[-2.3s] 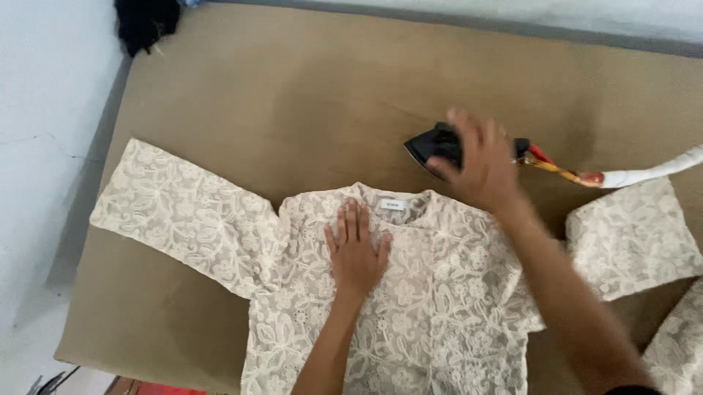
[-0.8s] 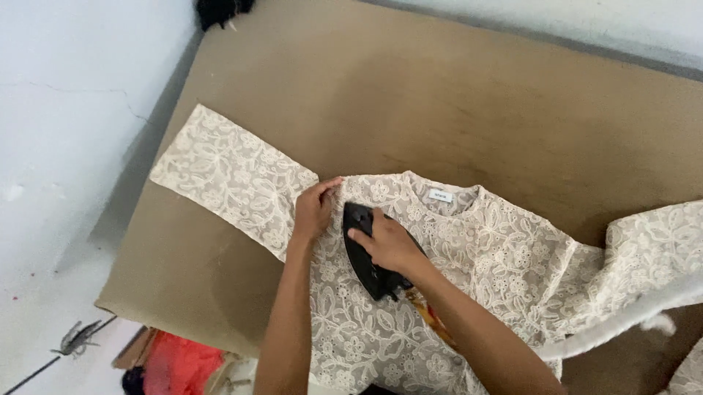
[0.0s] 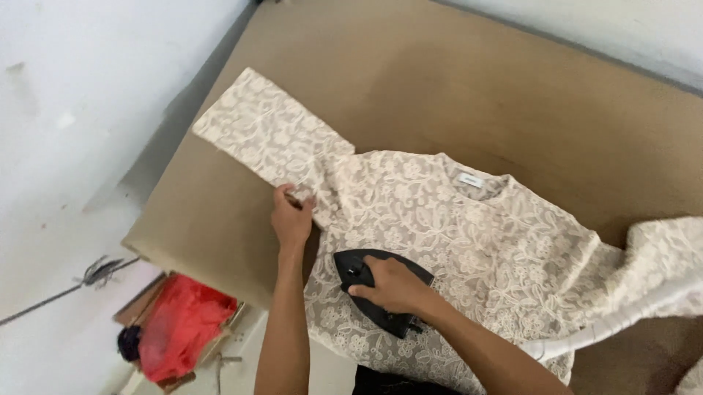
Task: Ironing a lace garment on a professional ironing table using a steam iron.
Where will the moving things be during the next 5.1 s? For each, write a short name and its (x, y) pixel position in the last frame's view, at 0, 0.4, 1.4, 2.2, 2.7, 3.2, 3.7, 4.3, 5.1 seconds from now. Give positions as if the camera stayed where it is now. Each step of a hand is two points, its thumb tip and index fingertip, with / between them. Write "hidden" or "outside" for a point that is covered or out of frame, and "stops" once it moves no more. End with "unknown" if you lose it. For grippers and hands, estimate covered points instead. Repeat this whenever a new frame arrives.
black steam iron: (382, 290) (344, 271) (513, 343) (635, 393) outside (701, 346) (701, 346) hidden hidden
cream lace dress with front slit: (445, 269) (445, 269) (445, 269) (445, 269) (445, 269) (462, 229) (461, 246) (524, 140) (494, 151)
left hand: (309, 197)/(289, 187) (274, 234)/(259, 227) (512, 232)/(515, 218) (638, 291)/(623, 297) unknown
right hand: (347, 289)/(364, 266) (300, 278)/(318, 261) (489, 321)/(498, 309) (631, 361)/(627, 369) outside (619, 287)/(612, 303) (638, 189)/(639, 199) (679, 112)/(664, 129) (672, 96)/(678, 102)

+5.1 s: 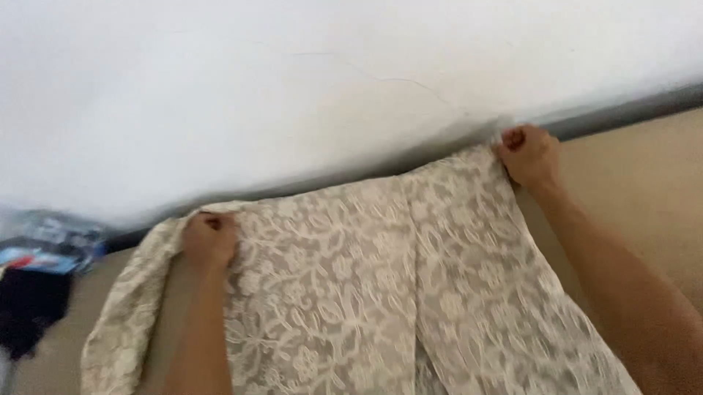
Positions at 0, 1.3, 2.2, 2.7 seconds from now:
cream lace dress with front slit: (384, 296) (407, 375) outside outside
left hand: (225, 215)/(222, 219) outside outside outside
right hand: (499, 142)/(511, 142) outside outside outside

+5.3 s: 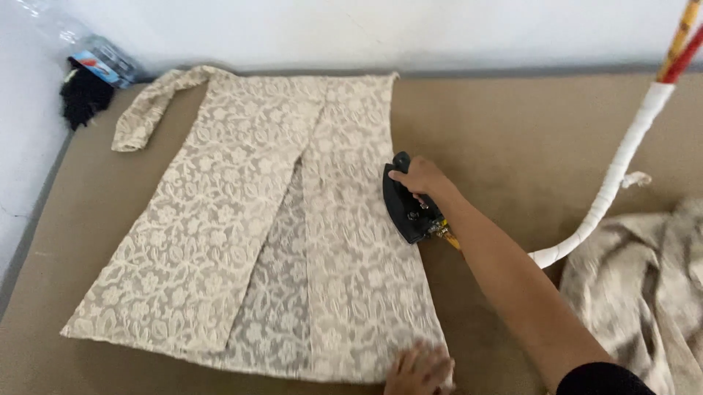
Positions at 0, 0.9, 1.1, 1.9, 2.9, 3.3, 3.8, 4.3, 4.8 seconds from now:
black steam iron: (411, 202) (390, 302) (351, 232) (324, 268) (404, 390) (344, 381) (289, 350) (262, 373) (259, 245)
left hand: (453, 383)/(450, 363) (323, 332)/(323, 345) (324, 347)/(327, 357) (318, 344)/(322, 354) (312, 367)/(314, 361) (284, 359)/(283, 357) (246, 335)/(240, 323) (222, 340)/(226, 328) (229, 355)/(225, 353)
right hand: (392, 175)/(414, 191) (369, 277)/(390, 261) (333, 208)/(357, 209) (301, 252)/(314, 250) (378, 393)/(400, 377) (312, 373)/(333, 334) (261, 334)/(288, 305) (254, 341)/(294, 322) (259, 219)/(283, 225)

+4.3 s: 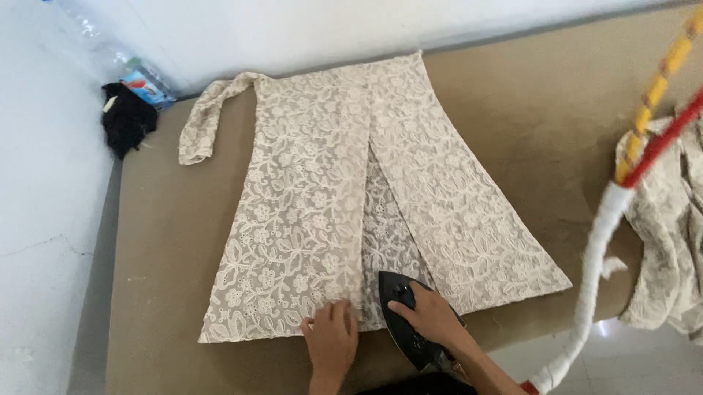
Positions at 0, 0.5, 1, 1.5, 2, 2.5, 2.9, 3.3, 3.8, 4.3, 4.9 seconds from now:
black steam iron: (415, 321) (376, 216) (352, 216) (354, 329) (290, 352) (309, 328) (300, 237) (292, 155) (270, 148) (251, 244) (217, 340)
left hand: (355, 313)/(351, 304) (366, 325)/(361, 324) (362, 325)/(362, 321) (236, 352)/(227, 337) (222, 341)/(222, 332) (260, 219)/(257, 231) (254, 211)/(260, 212) (251, 214)/(259, 216) (270, 261)/(272, 266) (230, 324)/(238, 329) (187, 341)/(192, 346)
right hand: (391, 301)/(409, 281) (355, 195)/(372, 199) (331, 197)/(352, 208) (327, 327)/(351, 303) (262, 346)/(285, 338) (288, 321)/(320, 318) (305, 282)/(325, 274) (274, 130)/(291, 140) (249, 123)/(269, 139) (219, 226)/(240, 228) (177, 356)/(206, 334)

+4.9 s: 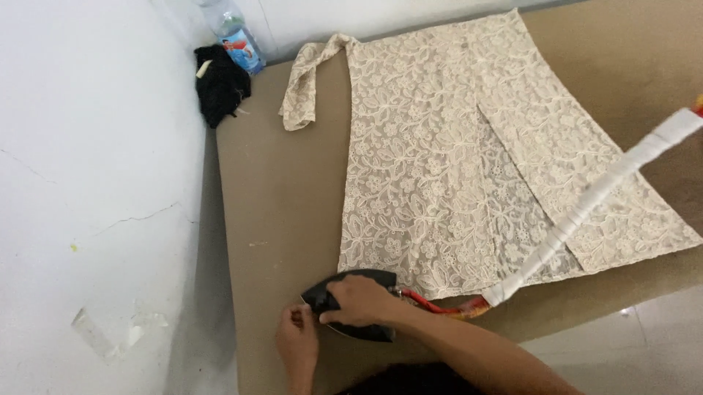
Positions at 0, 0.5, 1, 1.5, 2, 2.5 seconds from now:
black steam iron: (354, 304) (461, 269) (408, 298) (404, 316) (552, 266) (680, 203)
left hand: (307, 308)/(309, 313) (350, 306)/(345, 314) (330, 304)/(322, 305) (290, 322)/(287, 323) unknown
right hand: (322, 319)/(338, 299) (439, 280)/(452, 268) (384, 333)/(394, 306) (379, 353)/(389, 327) (542, 260)/(542, 250) (659, 174)/(677, 175)

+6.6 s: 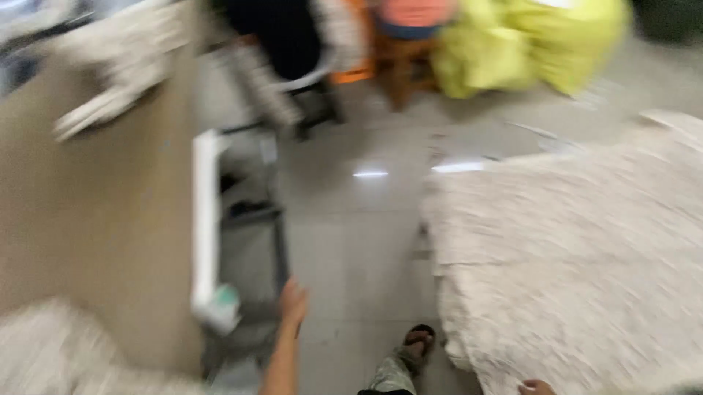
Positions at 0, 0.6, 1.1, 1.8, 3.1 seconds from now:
crumpled cream lace garment: (60, 357) (328, 231) (431, 206) (433, 308) outside
left hand: (309, 283)/(295, 270) (348, 305)/(339, 298) unknown
right hand: (512, 379)/(518, 381) (387, 267)/(380, 254) (431, 222)/(426, 207) (471, 307)/(439, 277) (366, 386)/(372, 362)

